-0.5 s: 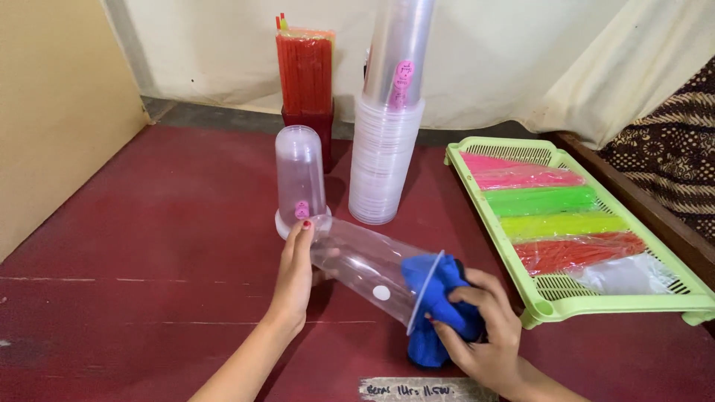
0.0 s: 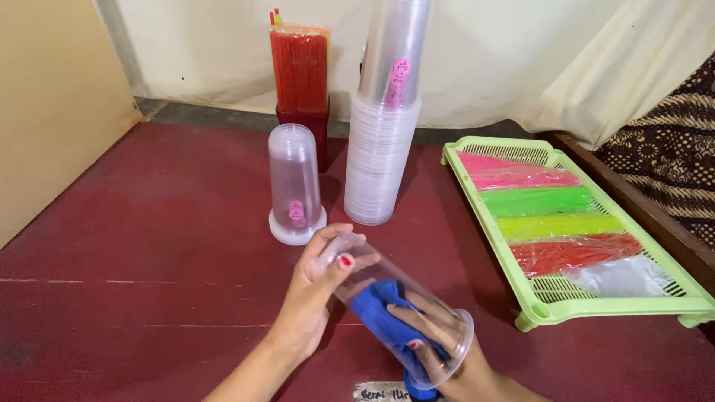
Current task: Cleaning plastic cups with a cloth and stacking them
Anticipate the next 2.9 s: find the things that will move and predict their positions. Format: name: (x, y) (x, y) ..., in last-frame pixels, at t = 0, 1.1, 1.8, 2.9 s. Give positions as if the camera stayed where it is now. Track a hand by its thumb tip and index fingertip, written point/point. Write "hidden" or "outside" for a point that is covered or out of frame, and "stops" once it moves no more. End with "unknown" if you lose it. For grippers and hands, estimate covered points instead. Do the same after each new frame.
clear plastic cup: (393, 310) (401, 249) (411, 263) (414, 262)
blue cloth: (397, 329) (456, 267) (429, 264) (402, 287)
left hand: (349, 258)/(352, 230) (362, 264)/(347, 240) (374, 279)/(367, 255) (389, 305)/(375, 254)
right hand: (415, 341)/(391, 311) (452, 299)/(437, 287) (413, 292)/(411, 288) (400, 313)/(389, 279)

